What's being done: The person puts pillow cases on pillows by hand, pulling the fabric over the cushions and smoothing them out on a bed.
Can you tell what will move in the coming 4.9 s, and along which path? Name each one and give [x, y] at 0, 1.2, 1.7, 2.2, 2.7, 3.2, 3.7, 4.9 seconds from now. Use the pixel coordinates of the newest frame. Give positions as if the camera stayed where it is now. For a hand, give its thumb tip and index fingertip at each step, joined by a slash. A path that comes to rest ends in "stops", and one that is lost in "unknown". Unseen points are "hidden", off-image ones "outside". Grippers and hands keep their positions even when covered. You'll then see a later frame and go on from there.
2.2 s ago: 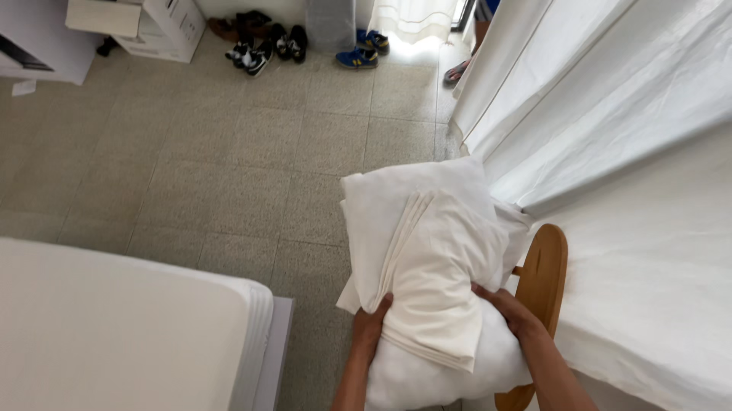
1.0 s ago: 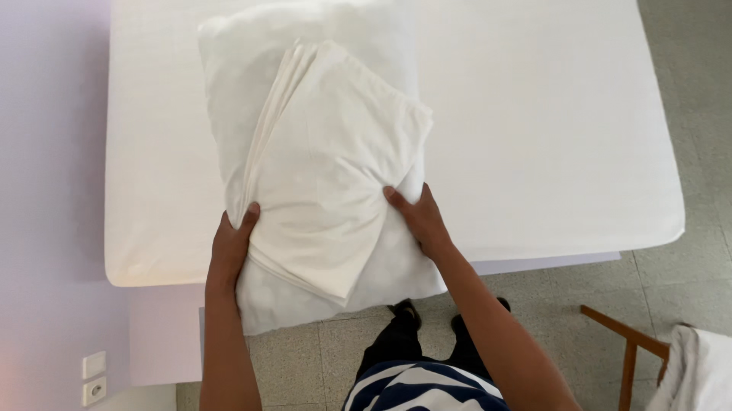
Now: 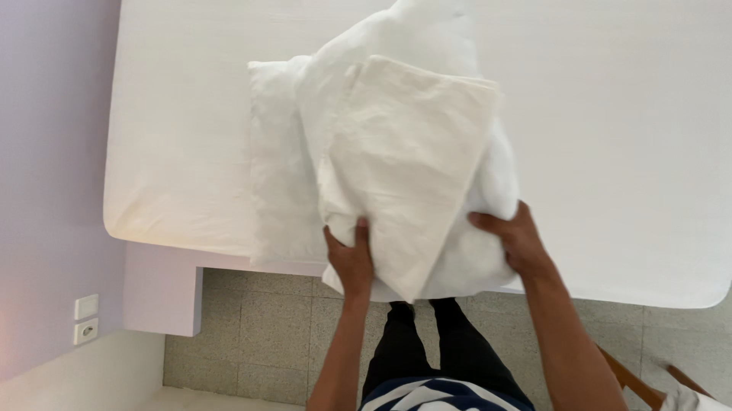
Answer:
white pillow: [412, 154] [521, 159] stops
cream pillowcase: [406, 166] [575, 172] [568, 206] [543, 193] [514, 213] [514, 213] [522, 211] [524, 244]
left hand: [366, 219]/[338, 225] [533, 233]/[529, 223] [501, 286]/[510, 273] [524, 236]/[508, 231] [434, 217]/[436, 215] [452, 230]/[451, 236] [440, 266]/[433, 262] [433, 230]/[433, 227]
right hand: [466, 219]/[476, 194] [505, 235]/[524, 213] [567, 220]/[569, 207] [573, 258]/[533, 244] [605, 236]/[600, 233] [598, 238]/[609, 240] [535, 257]/[534, 250] [579, 292]/[560, 279]

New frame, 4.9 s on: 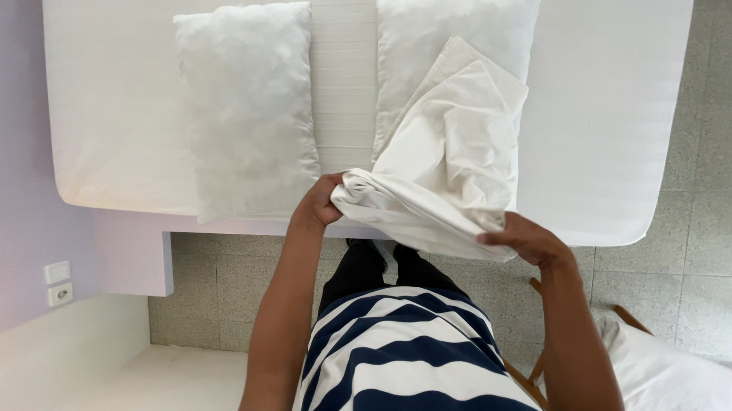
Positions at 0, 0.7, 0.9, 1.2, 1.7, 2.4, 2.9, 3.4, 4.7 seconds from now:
cream pillowcase: [440, 188] [331, 191] [310, 199] [233, 204] [185, 181] [248, 188] [235, 168] [246, 197] [249, 67]
left hand: [355, 179]/[360, 176] [269, 184]/[280, 179] [241, 237]/[250, 196] [193, 174]/[202, 180] [160, 137]/[155, 121] [176, 148]/[200, 166] [162, 191]/[173, 154] [180, 159]/[200, 162] [209, 152]/[213, 151]
right hand: [482, 230]/[476, 222] [393, 201]/[400, 197] [385, 185]/[378, 183] [245, 253]/[265, 239] [239, 235]/[216, 224] [312, 167]/[322, 149] [305, 160]/[311, 162] [275, 193]/[289, 192] [269, 148]/[307, 145]

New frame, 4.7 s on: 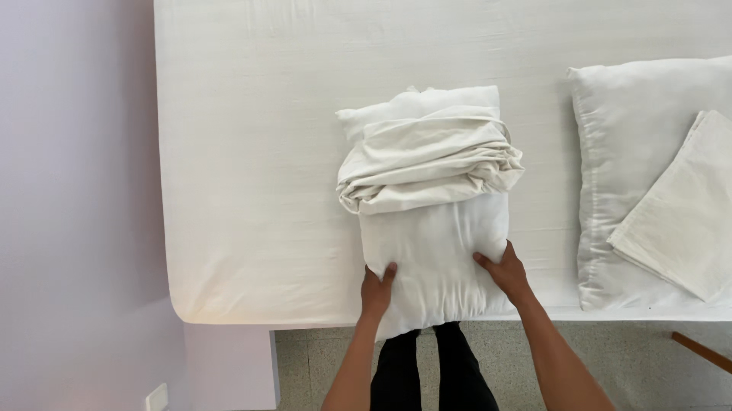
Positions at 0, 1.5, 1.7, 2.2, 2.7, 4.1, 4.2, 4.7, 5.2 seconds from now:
white pillow: [430, 223] [433, 275] [435, 276] [436, 240] [424, 233] [434, 238] [436, 239] [432, 234] [444, 268]
cream pillowcase: [430, 160] [414, 109] [414, 109] [414, 109] [416, 91] [429, 135] [427, 145] [431, 163] [445, 196]
left hand: [394, 262]/[375, 254] [346, 169]/[333, 188] [380, 202]/[363, 213] [397, 176]/[411, 190] [362, 96]/[366, 113] [423, 200]/[430, 188] [421, 221]/[428, 214] [356, 185]/[355, 149] [375, 257]/[379, 250]
right hand: [474, 253]/[498, 240] [500, 156]/[515, 179] [471, 191]/[495, 198] [403, 192]/[462, 177] [409, 145]/[459, 130] [462, 203]/[477, 181] [485, 201]/[507, 190] [492, 207]/[493, 201] [527, 236]/[521, 227]

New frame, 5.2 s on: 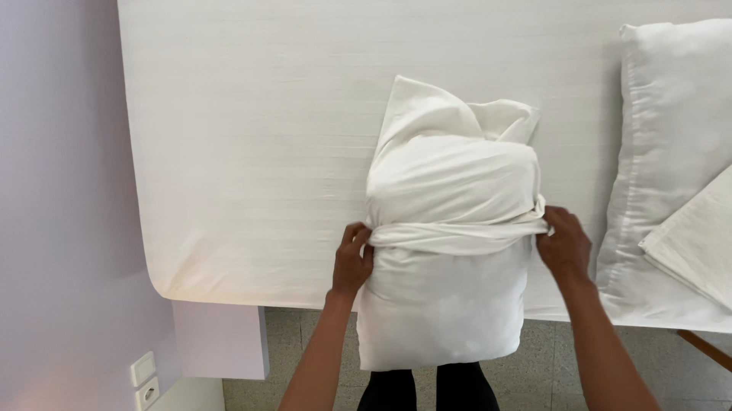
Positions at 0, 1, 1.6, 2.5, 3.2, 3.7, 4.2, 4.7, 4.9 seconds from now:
white pillow: [446, 257] [429, 270] [429, 268] [438, 265] [441, 253] [437, 249] [441, 249] [433, 251] [430, 251]
cream pillowcase: [454, 177] [421, 192] [422, 206] [423, 207] [441, 184] [452, 186] [439, 187] stops
left hand: [370, 242]/[374, 234] [396, 237]/[410, 221] [442, 276]/[438, 277] [453, 278]/[457, 260] [454, 245]/[463, 230] [365, 197]/[363, 198] [362, 251]/[369, 244] [349, 182]/[378, 203] [377, 179]/[373, 183]
right hand: [545, 227]/[539, 216] [456, 218]/[456, 219] [460, 266]/[455, 261] [488, 144]/[492, 150] [535, 168]/[531, 167] [525, 223]/[528, 224] [454, 206]/[458, 200] [410, 275]/[409, 277] [426, 289]/[422, 290]

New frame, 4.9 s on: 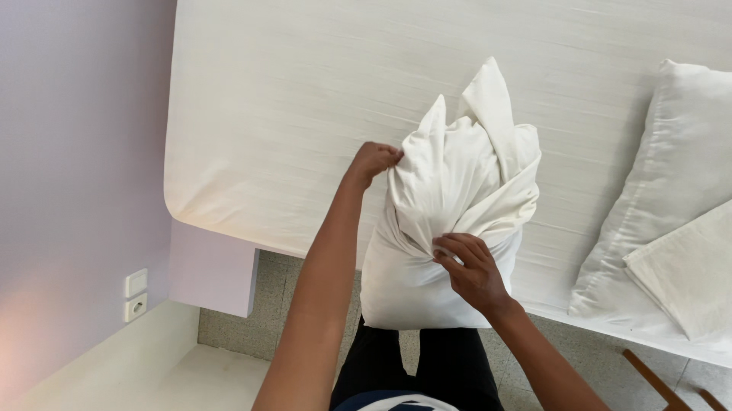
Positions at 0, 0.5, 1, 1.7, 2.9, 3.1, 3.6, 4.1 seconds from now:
white pillow: [444, 226] [442, 225] [440, 233] [436, 234] [429, 225] stops
cream pillowcase: [463, 171] [449, 172] [441, 172] [442, 173] [427, 156] [441, 178] [434, 167] [432, 169]
left hand: [408, 152]/[401, 155] [370, 177]/[377, 178] [377, 225]/[379, 230] [375, 193]/[362, 188] [369, 219]/[365, 226] [369, 211]/[357, 196] [444, 210]/[441, 202] [495, 189]/[499, 176]
right hand: [437, 256]/[433, 256] [418, 241]/[416, 241] [387, 236]/[391, 240] [393, 242]/[394, 245] [458, 193]/[462, 191] [450, 245]/[446, 241] [524, 184]/[535, 175] [505, 208]/[508, 209]

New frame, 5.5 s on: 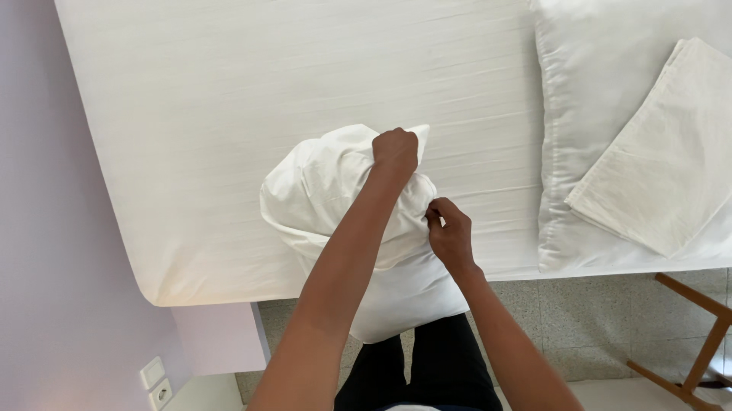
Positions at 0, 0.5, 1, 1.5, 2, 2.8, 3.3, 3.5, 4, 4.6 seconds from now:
white pillow: [372, 240] [375, 237] [373, 237] [387, 247] [378, 241] [461, 254] [420, 231] [425, 223] [415, 233] [394, 262]
cream pillowcase: [347, 194] [359, 181] [365, 178] [376, 197] [362, 175] [443, 121] [376, 142] [377, 135] [395, 159] [388, 181]
left hand: [409, 158]/[406, 156] [433, 171]/[421, 154] [426, 245]/[428, 241] [413, 251]/[407, 247] [327, 263]/[324, 241] [398, 254]/[394, 233] [346, 240]/[331, 227] [375, 199]/[351, 174] [441, 231]/[448, 215] [433, 250]/[427, 236]
right hand: [430, 211]/[425, 212] [436, 209]/[435, 209] [445, 198]/[441, 199] [460, 230]/[461, 221] [430, 230]/[455, 205] [414, 328]/[446, 296] [435, 271]/[456, 230] [466, 240]/[516, 195] [446, 242]/[454, 231] [426, 300]/[436, 277]

